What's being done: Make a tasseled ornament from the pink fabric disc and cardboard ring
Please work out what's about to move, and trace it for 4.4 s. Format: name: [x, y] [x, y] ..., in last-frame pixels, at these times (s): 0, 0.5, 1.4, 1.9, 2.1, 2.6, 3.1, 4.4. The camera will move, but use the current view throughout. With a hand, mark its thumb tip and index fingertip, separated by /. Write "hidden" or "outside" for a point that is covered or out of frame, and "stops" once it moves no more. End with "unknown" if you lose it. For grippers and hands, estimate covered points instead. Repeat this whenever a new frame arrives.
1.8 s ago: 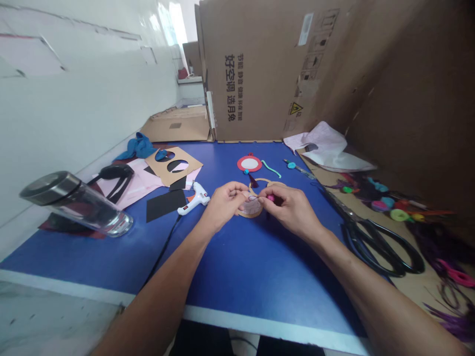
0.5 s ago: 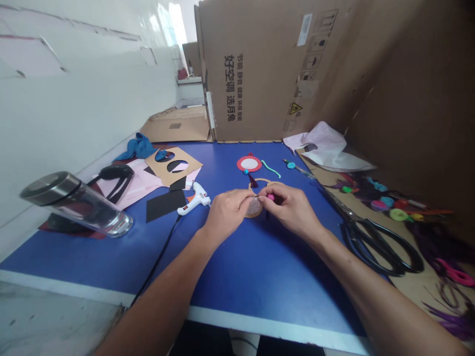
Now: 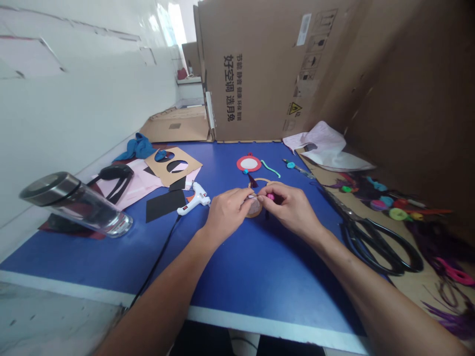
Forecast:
pink fabric disc with cardboard rim: [251, 207] [251, 207] [251, 207] [251, 207] [251, 207] [249, 200] [252, 202] [246, 193]
left hand: [250, 198]/[256, 197] [249, 198]/[258, 198] [252, 198]/[252, 203] [235, 198]/[237, 199] [235, 196]/[235, 194] [234, 194]/[229, 187] [240, 197]/[236, 189] [231, 191]/[227, 184]
right hand: [262, 197]/[259, 201] [259, 197]/[256, 198] [260, 196]/[257, 200] [266, 192]/[268, 198] [263, 194]/[264, 198] [263, 196]/[264, 199] [262, 194]/[263, 198] [273, 195]/[269, 199]

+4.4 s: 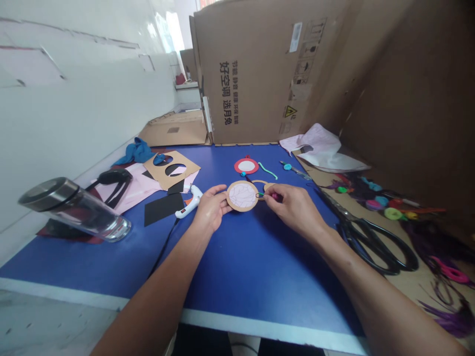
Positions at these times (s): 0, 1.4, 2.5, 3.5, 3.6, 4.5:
pink fabric disc with cardboard rim: [242, 196] [242, 196] [246, 197] [243, 212] stops
purple tassel with pink bead: [275, 199] [276, 204] [276, 203] [271, 208] stops
left hand: [229, 193]/[225, 187] [228, 193]/[225, 186] [234, 192]/[231, 182] [233, 201]/[235, 190] [231, 201]/[236, 191] [240, 213]/[244, 221]
right hand: [269, 197]/[265, 201] [267, 188]/[267, 192] [269, 185]/[271, 189] [261, 191]/[264, 194] [261, 192]/[264, 195] [259, 199]/[264, 201]

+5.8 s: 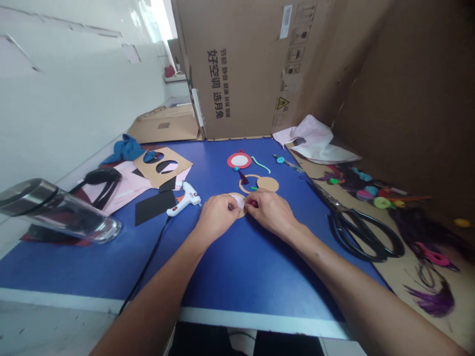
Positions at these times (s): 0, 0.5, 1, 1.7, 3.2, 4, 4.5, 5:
pink fabric disc with cardboard rim: [235, 206] [234, 206] [234, 205] [235, 205] [235, 195] stops
right hand: [250, 204]/[247, 207] [250, 205]/[247, 208] [250, 206]/[247, 208] [258, 214]/[252, 208] [260, 196]/[247, 197] [249, 203]/[246, 200] [249, 204]/[249, 203] [250, 204]/[249, 203]

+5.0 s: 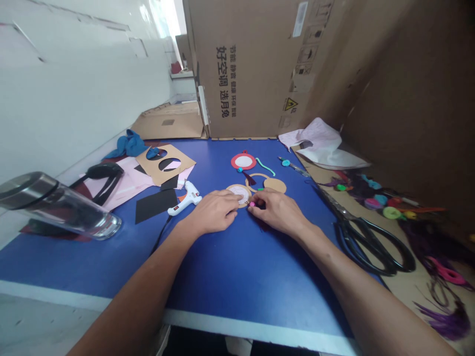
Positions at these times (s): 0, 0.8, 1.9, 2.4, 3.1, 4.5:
white hot glue gun: [189, 198] [189, 198] [189, 198] [189, 198] [187, 198] [260, 192]
left hand: [234, 211]/[243, 211] [249, 220]/[248, 195] [250, 222]/[248, 193] [217, 203]/[217, 190] [180, 207]/[179, 208] [236, 228]/[237, 213]
right hand: [253, 206]/[252, 206] [253, 207]/[252, 205] [253, 207]/[252, 204] [251, 206]/[252, 203] [261, 195]/[259, 190] [251, 189]/[243, 199]

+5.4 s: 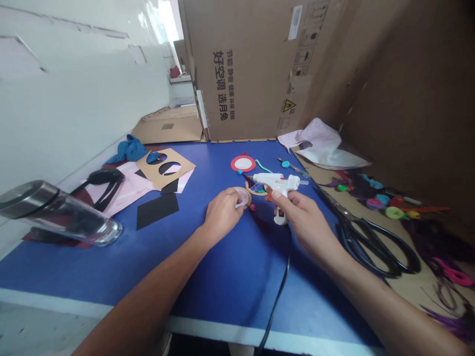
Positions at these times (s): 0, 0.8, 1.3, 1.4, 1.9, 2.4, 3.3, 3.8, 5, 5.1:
white hot glue gun: [279, 188] [279, 188] [280, 189] [280, 188] [281, 187] [280, 187] [279, 188] [279, 189] [273, 199] [271, 204]
right hand: [272, 189]/[275, 209] [271, 190]/[275, 209] [271, 190]/[273, 211] [271, 191]/[274, 211] [271, 189]/[274, 209] [271, 191]/[274, 211] [270, 191]/[274, 212] [269, 192]/[273, 212] [263, 202]/[261, 202] [262, 209]/[259, 209]

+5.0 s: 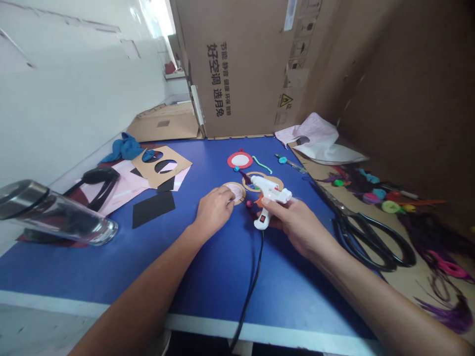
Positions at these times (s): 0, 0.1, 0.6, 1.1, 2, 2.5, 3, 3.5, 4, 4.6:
white hot glue gun: [269, 195] [267, 200] [265, 240] [269, 252] stops
left hand: [230, 202]/[236, 203] [227, 202]/[235, 201] [221, 199]/[228, 196] [221, 198]/[229, 196] [222, 193]/[228, 195] [226, 196]/[232, 197] [223, 190]/[228, 192] [227, 192]/[229, 188] [226, 189]/[230, 193] [226, 189]/[229, 193]
right hand: [258, 199]/[257, 198] [257, 205]/[255, 205] [252, 247]/[252, 244] [282, 262]/[283, 254] [240, 187]/[234, 186] [242, 185]/[236, 187] [240, 187]/[234, 185] [234, 185]/[232, 187] [245, 190]/[244, 191] [246, 198]/[247, 204]

